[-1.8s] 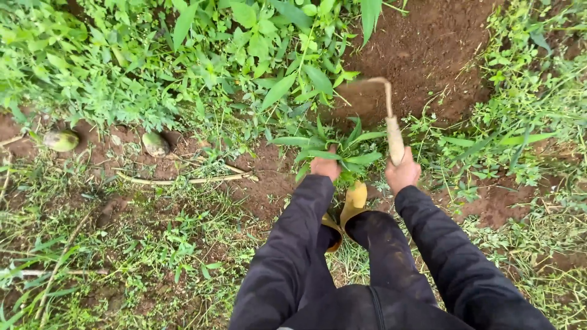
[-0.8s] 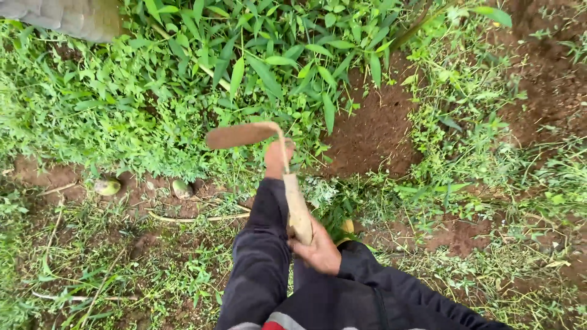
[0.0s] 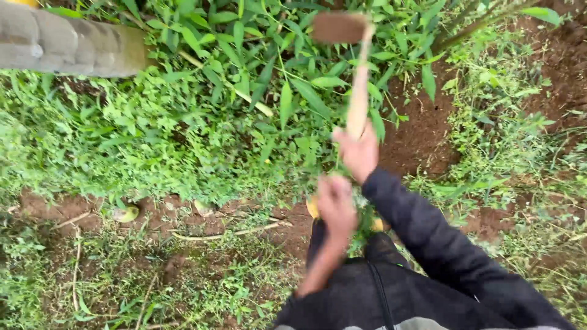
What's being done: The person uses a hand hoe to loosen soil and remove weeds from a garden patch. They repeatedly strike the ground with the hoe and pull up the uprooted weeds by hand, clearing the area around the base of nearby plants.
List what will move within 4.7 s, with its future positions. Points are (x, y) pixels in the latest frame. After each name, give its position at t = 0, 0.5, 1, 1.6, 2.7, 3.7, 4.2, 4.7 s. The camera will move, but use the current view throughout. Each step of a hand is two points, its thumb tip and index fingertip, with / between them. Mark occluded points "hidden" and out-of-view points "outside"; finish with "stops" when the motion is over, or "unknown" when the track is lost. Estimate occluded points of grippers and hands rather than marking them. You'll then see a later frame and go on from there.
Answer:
hand hoe with wooden handle: (361, 69) (419, 30) (401, 92) (390, 108) (382, 129) (388, 139) (405, 136) (362, 139)
left hand: (340, 186)/(346, 192) (427, 282)/(415, 280) (430, 292)/(430, 289) (358, 148)/(355, 155) (341, 141)/(339, 143) (336, 148)/(335, 156) (333, 156)/(333, 163) (327, 160)/(328, 169)
right hand: (336, 133)/(346, 129) (390, 69)/(406, 67) (385, 132)/(390, 125) (381, 151)/(384, 146) (377, 168)/(380, 162) (371, 175)/(374, 172) (373, 173)/(374, 169) (362, 176)/(364, 173)

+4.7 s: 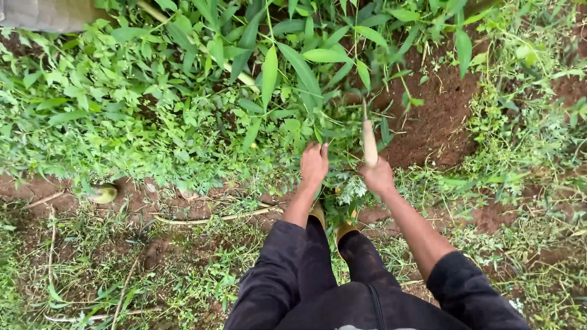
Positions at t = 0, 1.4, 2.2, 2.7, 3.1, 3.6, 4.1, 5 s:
hand hoe with wooden handle: (368, 123) (374, 84) (331, 80) (327, 111) (380, 108) (379, 115) (387, 121) (406, 129)
left hand: (325, 146)/(326, 156) (305, 161)/(306, 169) (307, 163)/(307, 173) (312, 162)/(312, 172) (323, 149)/(322, 154) (334, 148)/(319, 134) (331, 158)/(329, 148) (326, 168)/(325, 157)
right hand: (365, 166)/(367, 163) (349, 136)/(358, 126) (335, 136)/(340, 127) (337, 157)/(341, 148) (361, 158)/(364, 153) (369, 165)/(371, 161) (374, 168)/(379, 164) (366, 170)/(369, 168)

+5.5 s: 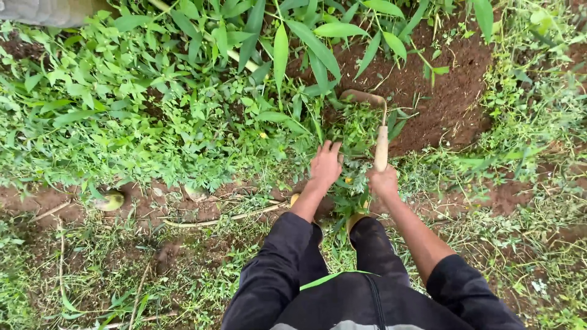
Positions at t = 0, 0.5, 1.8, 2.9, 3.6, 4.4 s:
hand hoe with wooden handle: (383, 127) (402, 125) (398, 129) (361, 166) (410, 158) (360, 161)
left hand: (340, 154)/(341, 143) (352, 143)/(357, 114) (349, 151)/(348, 144) (343, 159)/(348, 142) (327, 169)/(331, 162) (318, 176)/(318, 168)
right hand: (370, 171)/(372, 169) (377, 167)/(380, 164) (373, 168)/(375, 166) (351, 207)/(352, 207) (364, 182)/(367, 179) (338, 192)/(340, 193)

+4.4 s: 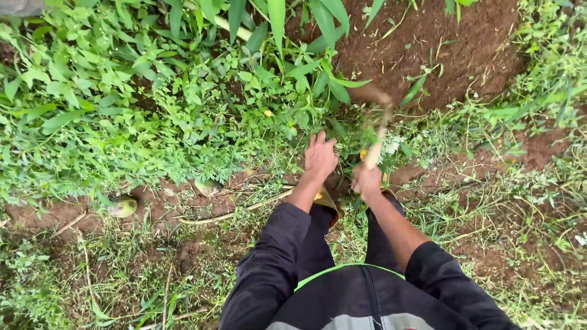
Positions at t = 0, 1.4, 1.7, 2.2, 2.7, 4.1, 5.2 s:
hand hoe with wooden handle: (380, 133) (387, 103) (393, 102) (372, 91) (364, 93) (352, 53) (342, 58)
left hand: (335, 156)/(334, 146) (319, 136)/(318, 134) (324, 134)/(323, 134) (329, 133)/(328, 132) (329, 137)/(328, 134) (315, 141)/(315, 137) (316, 133)/(313, 130)
right hand: (359, 171)/(360, 171) (357, 148)/(360, 145) (366, 150)/(370, 148) (356, 140)/(360, 136) (356, 144)/(358, 139) (334, 112)/(340, 106) (338, 120)/(342, 111)

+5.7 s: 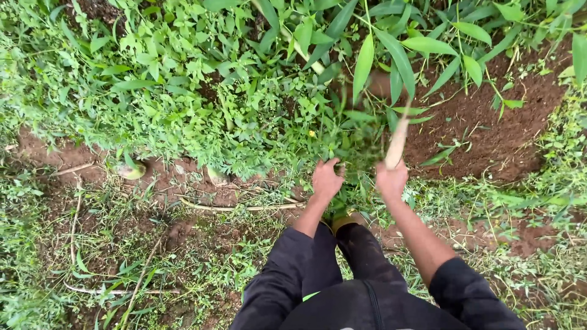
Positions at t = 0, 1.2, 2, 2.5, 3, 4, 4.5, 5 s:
hand hoe with wooden handle: (404, 121) (405, 161) (367, 174) (368, 176) (377, 169) (364, 168) (381, 155) (381, 149)
left hand: (344, 169)/(341, 163) (332, 164)/(335, 157) (329, 162)/(333, 146) (340, 156)/(342, 146) (332, 154)/(337, 148) (325, 166)/(331, 163) stops
right hand: (381, 167)/(385, 165) (363, 188)/(367, 186) (335, 201)/(338, 201) (340, 202)/(342, 201) (345, 189)/(352, 188) (339, 193)/(346, 192) (350, 177)/(356, 172) (348, 176)/(355, 171)

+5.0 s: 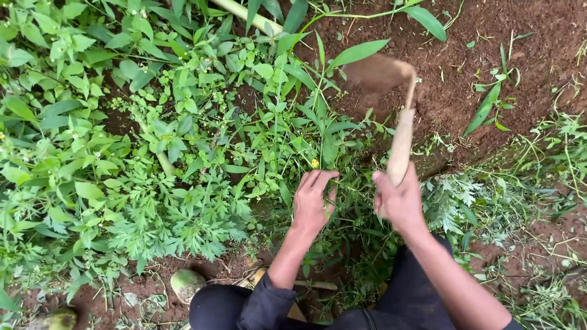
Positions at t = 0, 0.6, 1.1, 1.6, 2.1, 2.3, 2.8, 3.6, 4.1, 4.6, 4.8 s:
hand hoe with wooden handle: (407, 111) (401, 153) (451, 147) (427, 163) (418, 183) (457, 171) (443, 179) (405, 120) (355, 154) (344, 158) (346, 169)
left hand: (330, 187)/(338, 176) (330, 193)/(338, 179) (335, 195)/(341, 183) (333, 193)/(340, 182) (331, 192)/(339, 179) (332, 191)/(337, 178) (332, 194)/(338, 180) (336, 202)/(338, 194) (339, 205)/(338, 197) stops
right hand: (376, 178)/(382, 168) (373, 210)/(380, 202) (399, 201)/(408, 195) (386, 216)/(396, 208) (387, 233)/(396, 227) (409, 219)/(418, 218) (393, 225)/(398, 226) (376, 188)/(380, 185) (366, 202)/(370, 196) (360, 221)/(361, 203) (363, 224)/(362, 208)

